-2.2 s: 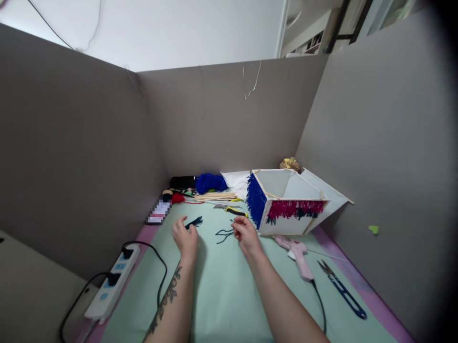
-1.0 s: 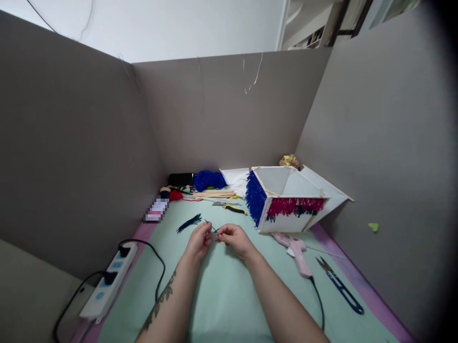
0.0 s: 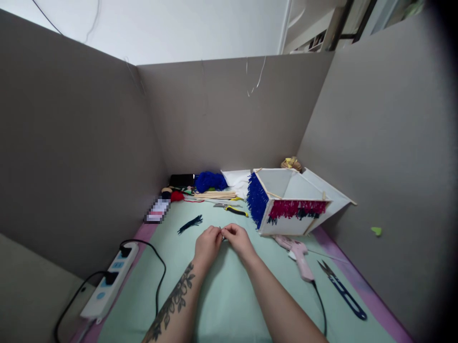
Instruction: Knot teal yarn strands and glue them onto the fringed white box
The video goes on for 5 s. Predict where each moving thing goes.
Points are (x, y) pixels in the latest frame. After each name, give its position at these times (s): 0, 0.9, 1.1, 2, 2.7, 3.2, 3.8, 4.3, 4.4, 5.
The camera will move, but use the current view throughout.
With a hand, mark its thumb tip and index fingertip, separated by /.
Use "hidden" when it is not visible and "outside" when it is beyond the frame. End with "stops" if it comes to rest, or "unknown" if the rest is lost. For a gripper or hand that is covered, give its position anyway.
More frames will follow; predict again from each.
bundle of teal yarn strands: (190, 224) (190, 224) (190, 224) (190, 224) (190, 224) (190, 224) (190, 224) (190, 224) (190, 224) (213, 221)
left hand: (220, 234)/(222, 236) (223, 231)/(218, 230) (225, 232)/(220, 231) (222, 226)/(220, 229) (215, 224)/(215, 227) (215, 225)/(215, 229) (212, 224)/(212, 228) (209, 226)/(210, 224) (200, 224)/(199, 219) (211, 225)/(212, 227)
right hand: (222, 230)/(222, 232) (225, 233)/(226, 231) (227, 230)/(224, 231) (225, 229)/(222, 232) (228, 223)/(226, 224) (224, 225)/(223, 235) (235, 218)/(234, 231) (237, 222)/(234, 223) (241, 221)/(237, 218) (229, 224)/(225, 222)

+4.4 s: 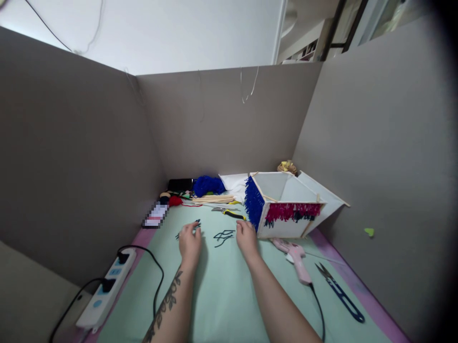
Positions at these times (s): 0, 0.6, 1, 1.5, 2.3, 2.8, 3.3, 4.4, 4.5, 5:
bundle of teal yarn strands: (189, 228) (211, 225) (219, 232) (217, 231) (190, 232) stops
left hand: (198, 229)/(197, 223) (209, 229)/(211, 231) (217, 236)/(219, 236) (216, 235)/(217, 235) (218, 230)/(221, 234) (213, 229)/(212, 235) (221, 239)/(223, 243) (219, 235)/(216, 234) (219, 234)/(216, 233) (224, 238)/(218, 234)
right hand: (239, 225)/(235, 222) (227, 228)/(224, 226) (226, 230)/(222, 225) (225, 230)/(222, 225) (221, 234)/(220, 237) (219, 234)/(216, 233) (223, 233)/(224, 235) (221, 236)/(223, 238) (222, 238)/(224, 239) (224, 231)/(229, 233)

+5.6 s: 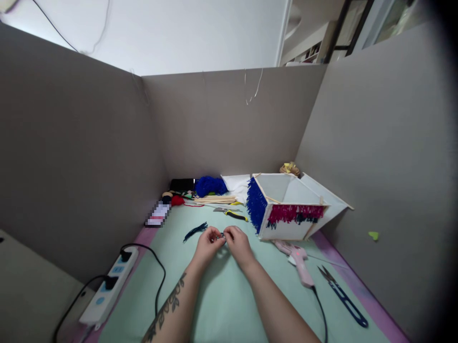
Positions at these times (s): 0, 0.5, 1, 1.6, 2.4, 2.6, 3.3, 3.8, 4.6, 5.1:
bundle of teal yarn strands: (195, 231) (195, 231) (195, 231) (195, 231) (195, 231) (195, 231) (200, 229) (221, 234) (194, 224) (186, 229)
teal yarn strand: (223, 234) (221, 233) (220, 232) (211, 230) (220, 230) (222, 230) hidden hidden hidden hidden
teal yarn strand: hidden hidden hidden hidden hidden hidden hidden hidden (234, 225) (217, 230)
left hand: (225, 239)/(220, 237) (222, 234)/(222, 229) (212, 227)/(213, 228) (207, 225)/(208, 228) (210, 227)/(211, 231) (212, 231)/(213, 231) (200, 232)/(201, 232) (217, 236)/(220, 235) (194, 226)/(189, 220) (219, 231)/(219, 233)
right hand: (227, 233)/(223, 235) (225, 234)/(223, 236) (230, 227)/(228, 228) (230, 230)/(228, 233) (232, 228)/(229, 234) (234, 228)/(232, 234) (233, 229)/(230, 229) (232, 226)/(229, 222) (239, 223)/(238, 227) (220, 237)/(223, 241)

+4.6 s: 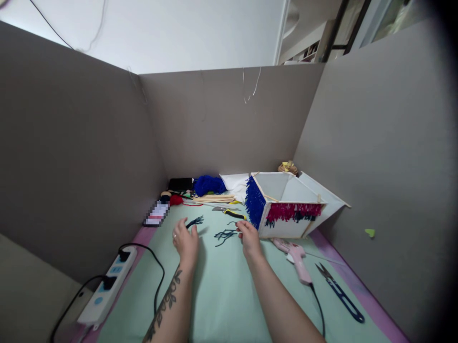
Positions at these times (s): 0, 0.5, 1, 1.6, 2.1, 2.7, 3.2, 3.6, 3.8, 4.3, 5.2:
bundle of teal yarn strands: (192, 223) (184, 228) stops
teal yarn strand: (233, 224) (216, 229) (217, 230) (223, 233) (218, 233) (222, 234) (219, 235) (221, 234) (221, 233) (221, 233) (220, 228)
left hand: (193, 225)/(188, 219) (218, 230)/(217, 232) (217, 228)/(215, 233) (222, 235)/(224, 236) (220, 238)/(221, 238) (221, 235)/(220, 236) (220, 232)/(214, 232) (220, 233)/(215, 232) (221, 233)/(216, 232) (222, 233)/(221, 229) (211, 226)/(211, 228)
right hand: (238, 222)/(237, 226) (219, 236)/(222, 240) (221, 232)/(218, 234) (223, 231)/(226, 230) (219, 235)/(218, 234) (224, 230)/(224, 235) (222, 234)/(222, 238) (223, 235)/(224, 237) (226, 235)/(225, 235) (226, 233)/(224, 236) (231, 227)/(231, 227)

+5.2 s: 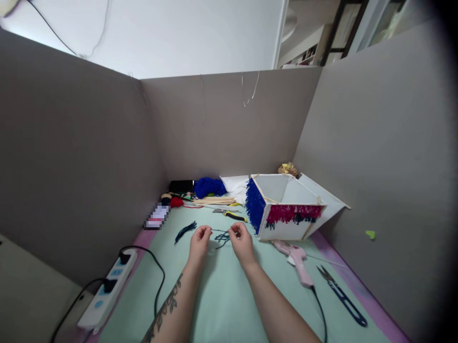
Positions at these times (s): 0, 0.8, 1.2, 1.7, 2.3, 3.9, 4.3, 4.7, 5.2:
bundle of teal yarn strands: (185, 231) (185, 231) (185, 231) (195, 232) (220, 237) (187, 236) stops
teal yarn strand: hidden hidden hidden hidden hidden (230, 226) (214, 232) (211, 235) (219, 234)
left hand: (211, 228)/(211, 230) (211, 230)/(212, 232) (199, 230)/(196, 223) (194, 233)/(195, 232) (217, 237)/(219, 237) (200, 229)/(200, 227) (216, 232)/(218, 236) (213, 231)/(210, 237) (220, 235)/(217, 239)
right hand: (231, 229)/(231, 229) (229, 229)/(228, 233) (234, 227)/(233, 227) (235, 228)/(232, 226) (227, 230)/(225, 231) (233, 226)/(232, 229) (218, 243)/(218, 241) (218, 247)/(211, 251) (224, 235)/(222, 234)

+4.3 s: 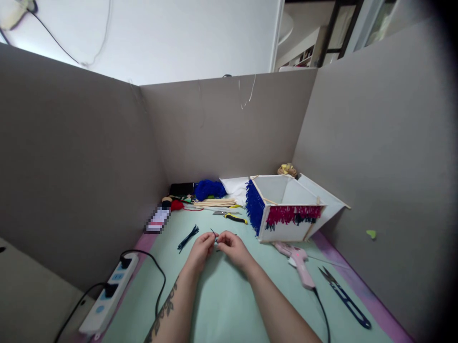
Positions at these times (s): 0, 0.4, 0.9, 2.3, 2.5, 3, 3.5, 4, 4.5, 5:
teal yarn strand: (215, 234) (212, 237) (220, 237) (223, 240) (222, 239) (220, 240) (222, 239) (222, 238) (221, 238) (220, 233)
left hand: (217, 234)/(218, 238) (213, 234)/(211, 240) (220, 237)/(218, 241) (223, 243)/(222, 245) (221, 242)/(220, 244) (220, 241)/(219, 244) (222, 240)/(221, 244) (223, 238)/(222, 245) (221, 240)/(221, 239) (215, 234)/(214, 235)
right hand: (219, 246)/(218, 243) (219, 249)/(212, 253) (224, 237)/(223, 237) (223, 236)/(225, 240) (223, 236)/(225, 240) (221, 242)/(222, 240) (225, 241)/(223, 238) (226, 237)/(224, 239) (224, 238)/(223, 240) (228, 234)/(226, 234)

